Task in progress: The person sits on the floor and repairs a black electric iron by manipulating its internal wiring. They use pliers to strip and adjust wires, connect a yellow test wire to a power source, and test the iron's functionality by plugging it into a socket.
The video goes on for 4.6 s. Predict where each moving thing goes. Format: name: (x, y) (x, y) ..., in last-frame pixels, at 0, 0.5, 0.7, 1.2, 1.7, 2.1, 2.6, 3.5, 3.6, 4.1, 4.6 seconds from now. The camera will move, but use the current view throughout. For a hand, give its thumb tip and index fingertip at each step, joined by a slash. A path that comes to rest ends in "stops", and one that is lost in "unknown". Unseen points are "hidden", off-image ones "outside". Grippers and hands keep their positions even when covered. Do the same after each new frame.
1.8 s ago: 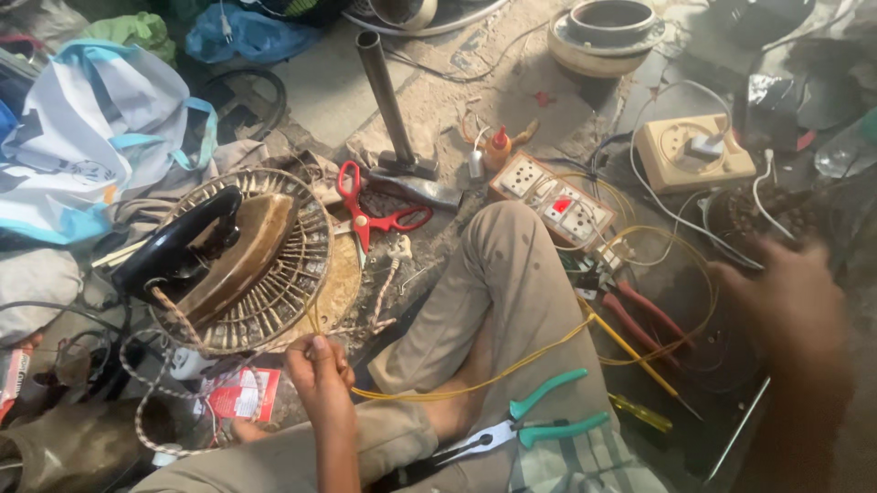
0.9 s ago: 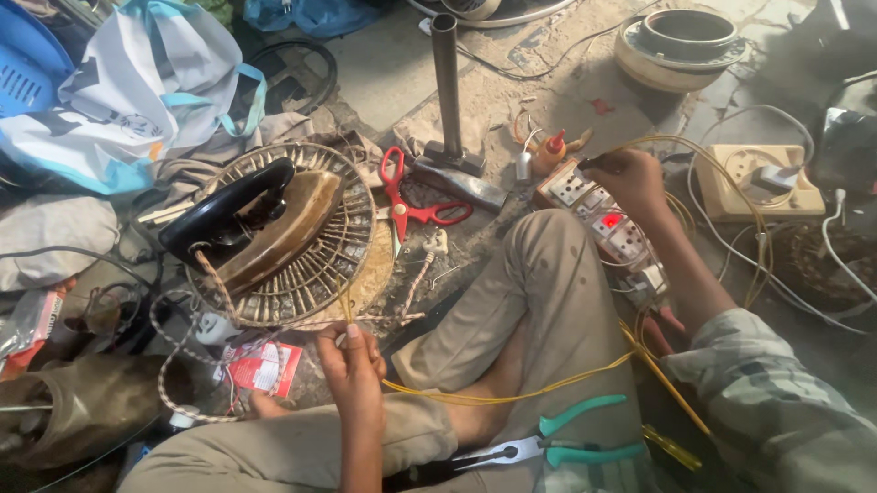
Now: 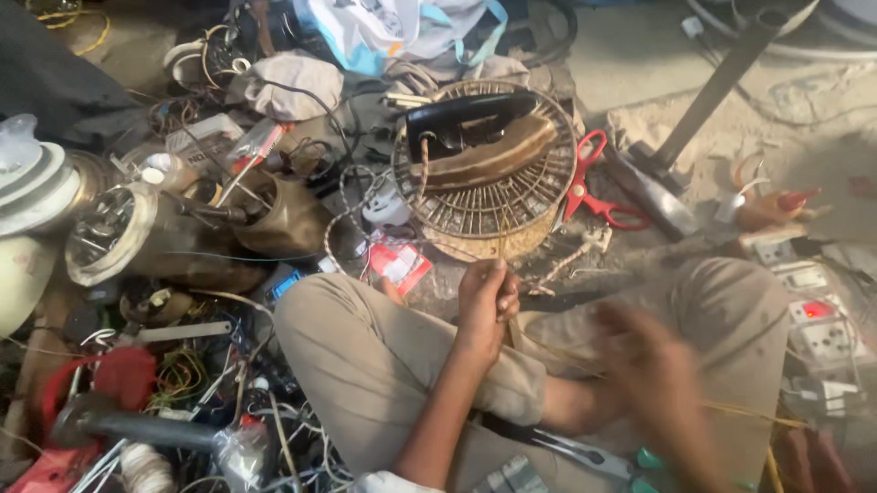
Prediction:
yellow test wire with plug: (582, 366) (646, 403) (640, 397) (598, 412) (594, 406) (598, 381) (601, 372) stops
left hand: (499, 263)/(500, 265) (519, 269)/(520, 272) (501, 264)/(498, 270) (499, 264)/(494, 265) (506, 262)/(499, 265) (520, 240)/(507, 241) (537, 223)/(524, 223) stops
right hand: (604, 340)/(607, 308) (529, 257)/(525, 254) (548, 257)/(542, 257) (596, 254)/(598, 258) (612, 247)/(612, 253) (649, 214)/(649, 216) (632, 208)/(635, 207) (632, 209)/(635, 207) (633, 209)/(636, 207) (635, 201)/(640, 203) (636, 201)/(639, 199)

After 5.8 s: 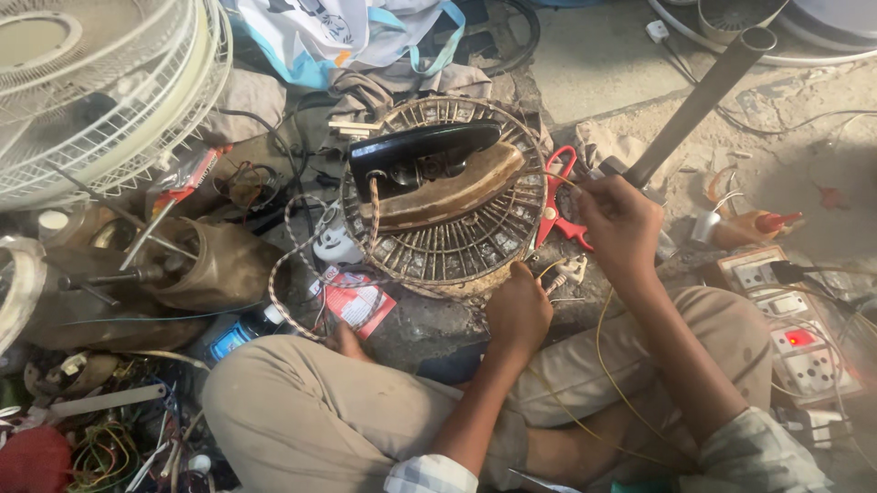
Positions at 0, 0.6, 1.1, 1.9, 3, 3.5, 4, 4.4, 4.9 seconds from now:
yellow test wire with plug: (617, 390) (615, 385) (621, 390) (614, 413) (622, 422) (629, 431) (637, 445) stops
left hand: (538, 283)/(523, 278) (540, 283)/(525, 279) (537, 291)/(522, 281) (409, 293)/(401, 300) (409, 279)/(398, 288) (422, 286)/(412, 295) (538, 276)/(526, 276) stops
right hand: (580, 192)/(584, 188) (575, 187)/(579, 185) (574, 189)/(578, 185) (577, 189)/(588, 184) (657, 247)/(654, 249) (640, 249)/(644, 251) stops

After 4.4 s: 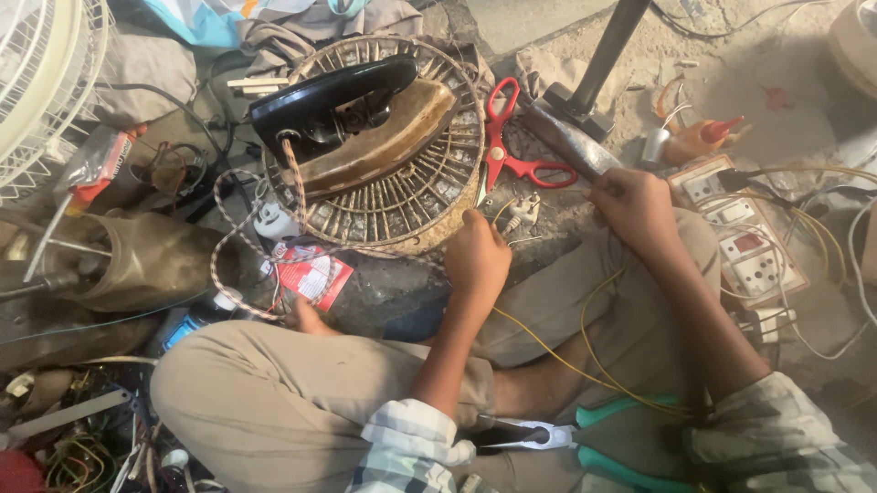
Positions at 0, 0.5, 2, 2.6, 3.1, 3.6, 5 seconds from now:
yellow test wire with plug: (603, 382) (600, 378) (600, 380) (601, 380) (601, 389) (582, 370) (602, 391)
left hand: (493, 226)/(480, 228) (494, 228)/(481, 231) (492, 227)/(480, 231) (493, 228)/(480, 232) (490, 238)/(480, 242) (381, 234)/(374, 245) (438, 248)/(430, 252)

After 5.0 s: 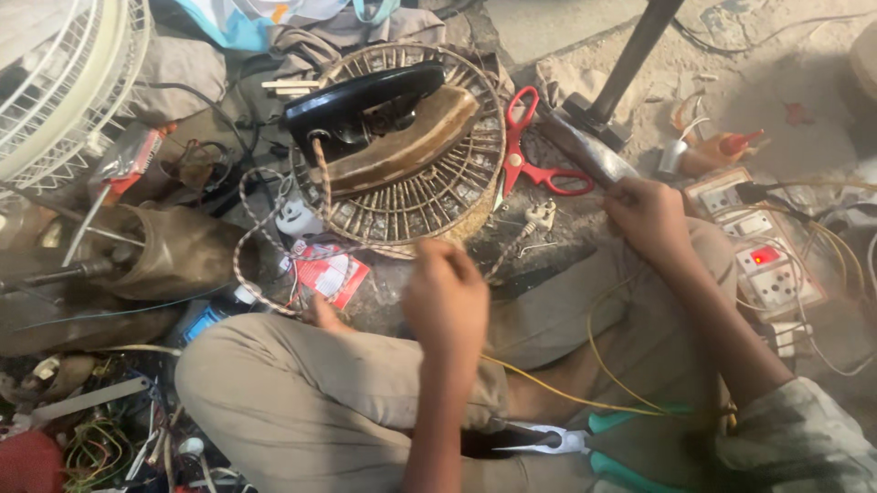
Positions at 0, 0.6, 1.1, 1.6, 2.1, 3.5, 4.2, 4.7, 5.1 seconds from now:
yellow test wire with plug: (614, 397) (616, 393) (614, 391) (610, 391) (611, 391) (619, 395) (617, 396) (619, 393) (619, 419)
left hand: (458, 249)/(450, 253) (507, 237)/(495, 239) (508, 234)/(497, 238) (509, 235)/(498, 238) (510, 235)/(499, 238) (511, 236)/(500, 241) (510, 236)/(499, 240) (512, 235)/(500, 239) (503, 263)/(501, 267)
right hand: (606, 200)/(609, 202) (606, 203)/(608, 202) (605, 201)/(607, 201) (603, 201)/(605, 200) (604, 202)/(604, 201) (609, 204)/(608, 203) (607, 205)/(606, 204) (608, 204)/(608, 198) (685, 210)/(679, 208)

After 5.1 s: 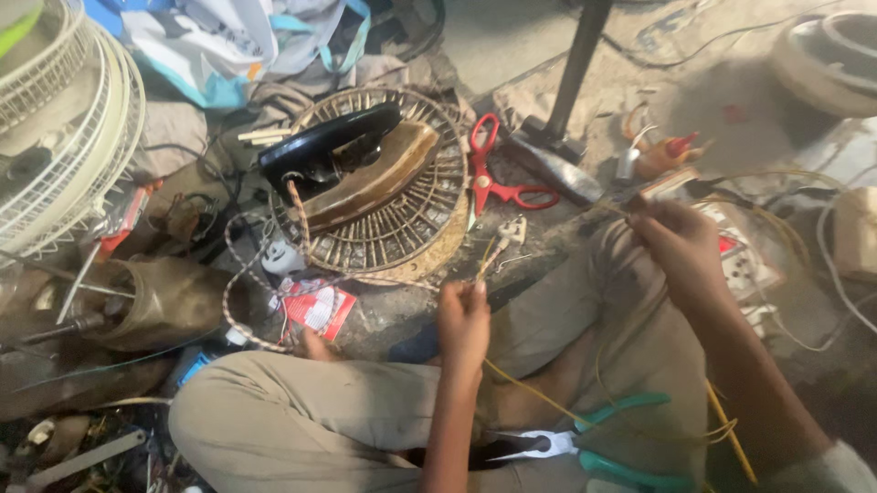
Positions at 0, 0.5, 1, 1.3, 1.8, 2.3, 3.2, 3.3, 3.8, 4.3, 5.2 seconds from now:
black-handled electric iron: (349, 164) (349, 164) (349, 164) (349, 164) (349, 164) (349, 164) (349, 164) (349, 164) (349, 164) (349, 164) (338, 195)
yellow test wire with plug: (603, 425) (705, 466) (714, 469) (610, 450) (615, 461) (623, 379) (796, 190) (794, 193) (802, 76) (710, 244) (710, 244)
left hand: (480, 284)/(479, 288) (521, 314)/(535, 310) (519, 317)/(530, 313) (496, 301)/(499, 306) (510, 297)/(514, 300) (578, 254)/(584, 257) outside outside outside (327, 345)/(342, 347) (323, 261)/(288, 183)
right hand: (638, 219)/(633, 218) (569, 348)/(581, 347) (538, 351)/(540, 334) (655, 321)/(648, 295) (674, 205)/(684, 194) (678, 372)/(661, 326) (772, 252)/(743, 219) (726, 242)/(690, 235) outside (565, 239)/(565, 200) (410, 228)/(428, 163)

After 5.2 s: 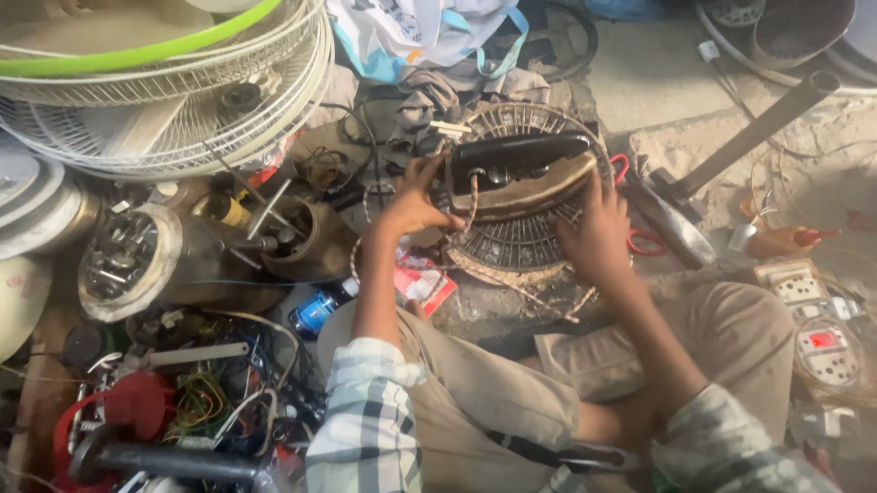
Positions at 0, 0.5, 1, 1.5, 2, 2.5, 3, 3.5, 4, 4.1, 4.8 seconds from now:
black-handled electric iron: (521, 175) (506, 179) (512, 161) (537, 172) (521, 178) (505, 175) (502, 179) (493, 172) stops
left hand: (459, 231)/(446, 150) (494, 250)/(445, 212) (615, 284)/(576, 249) (455, 143)/(449, 128) (452, 161)/(452, 141) (444, 185)/(435, 162) (438, 199)/(427, 176) (509, 218)/(511, 210) (559, 216)/(561, 189) (555, 214)/(556, 184) (550, 211)/(559, 190)
right hand: (557, 222)/(599, 167) (547, 166)/(554, 128) (570, 135)/(556, 109) (542, 273)/(600, 225) (599, 201)/(592, 171) (561, 138)/(550, 131) (566, 241)/(595, 211) (571, 212)/(575, 184) (590, 203)/(598, 178) (591, 202)/(600, 177) (612, 183)/(611, 155)

